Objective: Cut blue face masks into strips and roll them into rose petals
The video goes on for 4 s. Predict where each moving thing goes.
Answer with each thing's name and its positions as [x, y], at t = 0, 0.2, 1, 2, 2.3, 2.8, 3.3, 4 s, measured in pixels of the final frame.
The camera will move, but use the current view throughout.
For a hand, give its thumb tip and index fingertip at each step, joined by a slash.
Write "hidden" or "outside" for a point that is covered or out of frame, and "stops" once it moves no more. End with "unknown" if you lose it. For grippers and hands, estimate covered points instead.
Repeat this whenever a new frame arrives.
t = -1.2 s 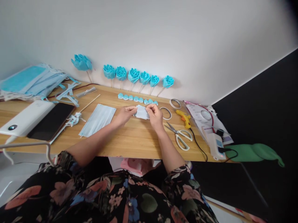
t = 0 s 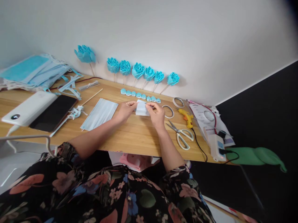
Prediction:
left hand: [142, 103]/[140, 108] [142, 103]/[140, 108] [143, 105]/[143, 104] [140, 110]/[141, 107] [141, 109]/[140, 110] [141, 103]/[138, 106] [145, 109]/[142, 110] [143, 107]/[141, 110]
right hand: [147, 105]/[146, 106] [147, 105]/[146, 106] [146, 105]/[148, 100] [140, 110]/[140, 107] [140, 112]/[142, 101] [141, 110]/[142, 103] [145, 106]/[145, 107] [147, 106]/[145, 107]

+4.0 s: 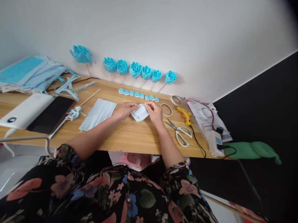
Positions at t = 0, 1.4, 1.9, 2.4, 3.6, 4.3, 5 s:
right hand: [145, 104]/[143, 106] [143, 106]/[144, 105] [142, 107]/[143, 108] [141, 108]/[143, 99] [138, 107]/[140, 99] [139, 109]/[140, 108] [141, 106]/[141, 107]

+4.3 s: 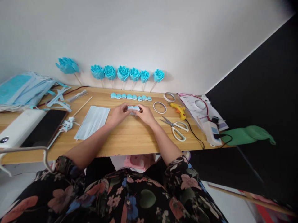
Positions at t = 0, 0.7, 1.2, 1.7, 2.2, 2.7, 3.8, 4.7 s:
right hand: [133, 112]/[134, 111] [133, 108]/[135, 109] [137, 104]/[134, 110] [134, 108]/[134, 110] [139, 104]/[136, 108] [132, 109]/[134, 113] [133, 110]/[135, 114] [135, 107]/[136, 110]

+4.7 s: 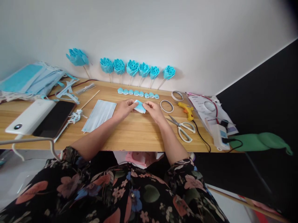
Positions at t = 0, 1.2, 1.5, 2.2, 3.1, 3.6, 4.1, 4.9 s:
left hand: [140, 102]/[136, 106] [140, 104]/[136, 104] [138, 104]/[135, 102] [138, 104]/[136, 96] [135, 101]/[135, 94] [136, 100]/[136, 93] [136, 102]/[138, 94] [135, 99]/[135, 93]
right hand: [142, 103]/[142, 106] [141, 105]/[142, 106] [139, 108]/[140, 107] [144, 102]/[146, 106] [150, 99]/[150, 101] [148, 101]/[149, 102] [148, 100]/[150, 97] [150, 103]/[152, 104]

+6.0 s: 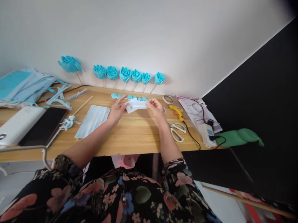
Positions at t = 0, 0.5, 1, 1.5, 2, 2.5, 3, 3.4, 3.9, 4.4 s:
stack of cut light blue mask pieces: [135, 105] [136, 109] [136, 113] [135, 108] [135, 111] [134, 110] [135, 108] [136, 107] [134, 110] [133, 111]
left hand: [129, 103]/[128, 96] [132, 107]/[133, 99] [136, 109]/[136, 104] [134, 108]/[132, 107] [132, 111]/[131, 111] [134, 107]/[132, 106] [133, 109]/[131, 109] [135, 110]/[133, 106] [134, 107]/[131, 108] [133, 108]/[131, 105]
right hand: [146, 103]/[147, 104] [141, 105]/[142, 105] [138, 107]/[138, 107] [135, 111]/[134, 99] [135, 113]/[132, 104] [134, 111]/[133, 106] [136, 109]/[134, 106] [135, 111]/[134, 108] [135, 109]/[136, 110] [136, 108]/[138, 111]

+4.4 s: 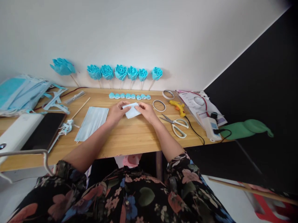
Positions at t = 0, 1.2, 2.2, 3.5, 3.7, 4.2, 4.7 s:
stack of cut light blue mask pieces: [132, 110] [133, 112] [130, 110] [137, 116] [137, 117] [135, 117] [134, 114]
left hand: [131, 107]/[129, 105] [135, 110]/[131, 110] [131, 105]/[130, 107] [135, 119]/[138, 119] [135, 119]/[138, 118] [132, 114]/[135, 112] [131, 112]/[132, 104]
right hand: [134, 107]/[137, 110] [135, 105]/[135, 107] [132, 113]/[132, 105] [139, 108]/[138, 108] [139, 114]/[138, 115] [137, 113]/[138, 113] [138, 108]/[138, 110]

